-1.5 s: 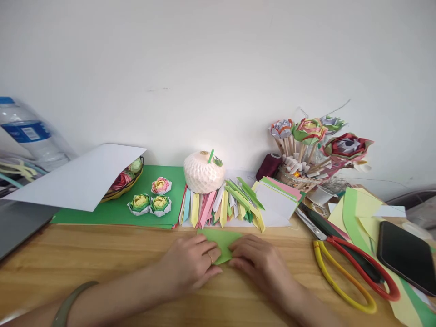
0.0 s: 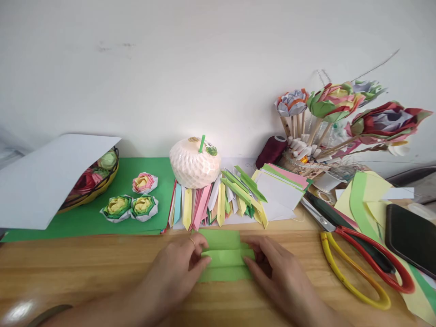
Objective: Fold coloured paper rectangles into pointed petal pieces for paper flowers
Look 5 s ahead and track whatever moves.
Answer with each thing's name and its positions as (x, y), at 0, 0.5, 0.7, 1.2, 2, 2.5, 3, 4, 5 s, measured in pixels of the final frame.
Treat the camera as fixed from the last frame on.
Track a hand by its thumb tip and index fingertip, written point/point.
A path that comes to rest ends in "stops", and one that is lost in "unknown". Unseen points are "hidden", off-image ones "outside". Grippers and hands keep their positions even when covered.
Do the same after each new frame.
light green paper rectangle: (225, 258) (226, 258) (225, 257) (225, 257) (230, 256) (232, 254) (233, 253) (226, 258) (239, 260)
left hand: (201, 255)/(204, 254) (200, 256)/(205, 258) (200, 254)/(203, 259) (201, 252)/(206, 259) (208, 256)/(225, 255) (220, 271)/(232, 261) (219, 273)/(234, 263) (195, 281)/(207, 273) (179, 268)/(197, 271)
right hand: (249, 256)/(242, 244) (250, 255)/(246, 245) (249, 253)/(246, 244) (250, 254)/(245, 244) (251, 252)/(247, 243) (258, 284)/(240, 267) (255, 287)/(239, 267) (236, 289)/(220, 268) (261, 265)/(253, 248)

